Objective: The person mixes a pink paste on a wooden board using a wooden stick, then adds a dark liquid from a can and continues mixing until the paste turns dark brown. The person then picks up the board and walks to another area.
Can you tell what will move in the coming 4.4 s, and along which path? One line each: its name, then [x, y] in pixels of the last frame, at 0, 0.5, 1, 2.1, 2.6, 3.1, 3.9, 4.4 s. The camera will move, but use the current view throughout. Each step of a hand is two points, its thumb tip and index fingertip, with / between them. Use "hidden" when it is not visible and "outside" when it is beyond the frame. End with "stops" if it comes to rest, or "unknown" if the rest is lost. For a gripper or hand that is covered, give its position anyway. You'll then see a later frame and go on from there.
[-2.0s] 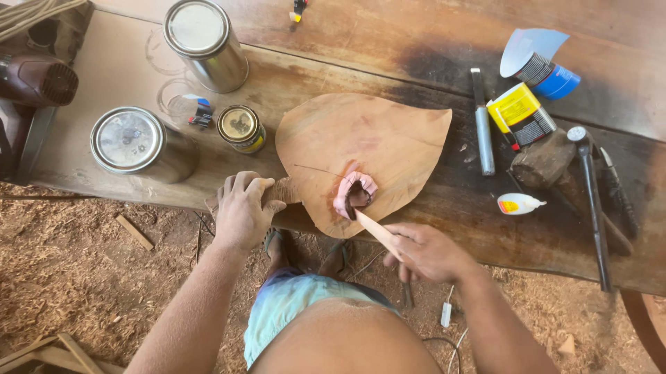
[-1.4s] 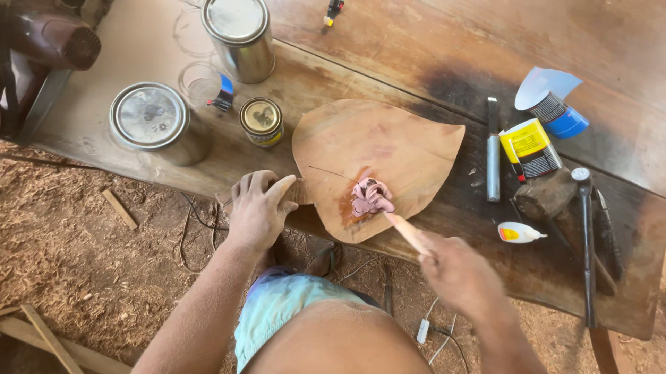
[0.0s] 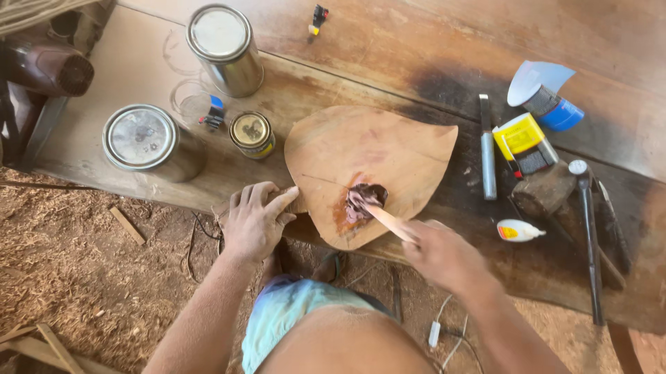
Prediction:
wooden mixing stick: [388, 221] [416, 214] [388, 217] [385, 230] [390, 249] [384, 256] [394, 239] [379, 220]
left hand: [291, 222]/[295, 193] [293, 222]/[297, 194] [291, 221]/[294, 192] [291, 220]/[296, 188] [293, 222]/[297, 195] [282, 219]/[298, 189] [274, 220]/[296, 192] [274, 217]/[298, 191]
right hand: [411, 242]/[404, 222] [426, 240]/[423, 219] [411, 241]/[407, 219] [404, 252]/[400, 230] [393, 261]/[395, 238] [398, 277]/[397, 251] [395, 266]/[398, 240] [388, 250]/[394, 227]

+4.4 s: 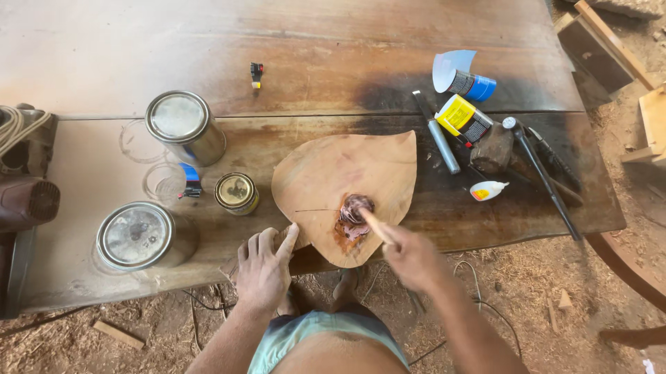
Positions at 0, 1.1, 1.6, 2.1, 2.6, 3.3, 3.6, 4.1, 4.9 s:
wooden mixing stick: [377, 225] [387, 224] [375, 231] [379, 259] [380, 256] [377, 242] [366, 272] [362, 282] [393, 241]
left hand: [282, 262]/[295, 229] [281, 263]/[294, 230] [283, 262]/[294, 229] [286, 260]/[294, 229] [285, 259]/[295, 228] [287, 263]/[293, 232] [284, 286]/[287, 253] [277, 290]/[283, 255] [274, 292]/[282, 255]
right hand: [396, 248]/[391, 226] [400, 245]/[396, 231] [390, 255]/[388, 230] [390, 283]/[395, 263] [385, 272]/[386, 265] [391, 261]/[393, 245] [372, 298]/[379, 271] [374, 304]/[371, 288] [392, 261]/[407, 240]

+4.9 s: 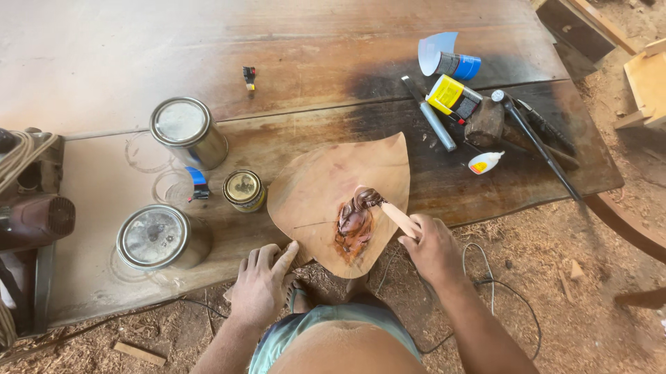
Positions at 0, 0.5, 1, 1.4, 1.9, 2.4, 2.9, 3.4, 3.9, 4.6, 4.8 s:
wooden mixing stick: [399, 218] [384, 246] [395, 235] [392, 229] [388, 232] [399, 226] [397, 225] [399, 254] [396, 246] [371, 262] [372, 251]
left hand: [290, 279]/[293, 243] [290, 276]/[293, 242] [291, 280]/[295, 246] [293, 273]/[295, 240] [284, 274]/[293, 239] [280, 268]/[292, 234] [281, 267]/[291, 234] [277, 265]/[290, 233] [277, 268]/[290, 233] [301, 273]/[301, 239] [299, 274]/[300, 240]
right hand: [400, 237]/[412, 216] [407, 268]/[397, 249] [414, 254]/[402, 237] [406, 249]/[399, 235] [402, 240]/[388, 220] [409, 235]/[396, 221] [412, 236]/[397, 220] [413, 260]/[399, 244] [407, 268]/[401, 244] [386, 288]/[377, 266] [382, 269]/[377, 251]

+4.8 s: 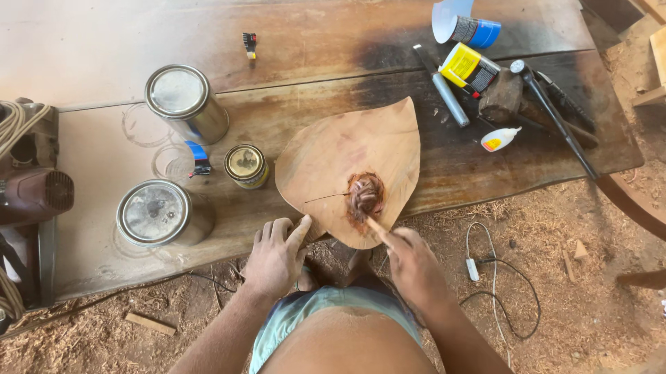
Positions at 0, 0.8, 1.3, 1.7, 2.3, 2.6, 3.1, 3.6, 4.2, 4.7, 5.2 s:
wooden mixing stick: [379, 231] [379, 249] [404, 207] [402, 203] [386, 215] [390, 215] [384, 223] [380, 225] [384, 248] [403, 196] [382, 215]
right hand: [388, 249]/[384, 230] [387, 266]/[386, 254] [408, 223]/[410, 207] [412, 217]/[420, 205] [396, 237]/[398, 210] [400, 239]/[400, 213] [397, 245]/[390, 218] [395, 246]/[390, 225] [398, 262]/[396, 251] [407, 207]/[410, 200] [410, 228]/[386, 214]

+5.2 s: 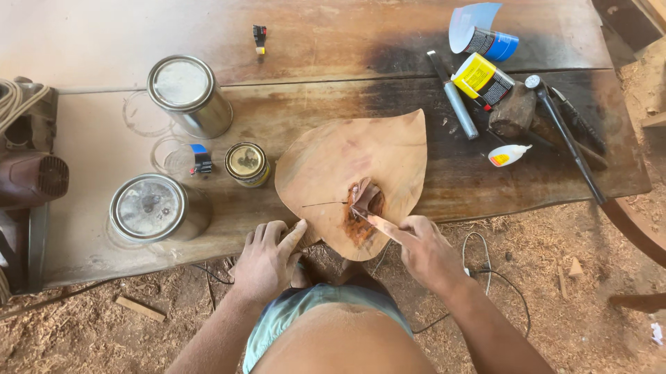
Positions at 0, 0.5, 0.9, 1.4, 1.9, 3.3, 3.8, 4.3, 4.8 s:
wooden mixing stick: [382, 224] [393, 226] [402, 216] [402, 193] [397, 195] [414, 201] [419, 199] [389, 236] [425, 199]
right hand: [409, 241]/[386, 224] [413, 239]/[398, 224] [418, 233]/[406, 218] [418, 215]/[409, 203] [412, 201]/[394, 188] [429, 207]/[412, 195] [433, 205]/[417, 190] [397, 248]/[390, 228] [448, 222]/[430, 200]

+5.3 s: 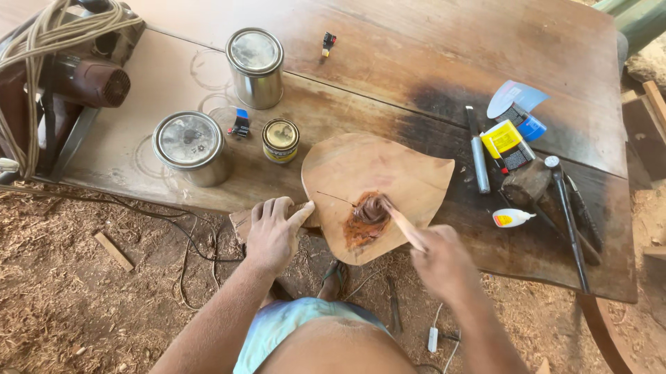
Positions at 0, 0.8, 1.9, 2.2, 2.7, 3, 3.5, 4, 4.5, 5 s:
wooden mixing stick: [404, 224] [402, 223] [406, 223] [413, 234] [411, 234] [390, 233] [394, 236] [404, 249] [394, 263] [391, 242]
right hand: [411, 255]/[408, 235] [415, 251]/[408, 232] [417, 249]/[410, 237] [421, 250]/[413, 234] [421, 252]/[415, 232] [401, 241]/[389, 224] [407, 246]/[394, 226] [413, 258]/[406, 241] [408, 273]/[396, 257] [398, 269]/[399, 246]

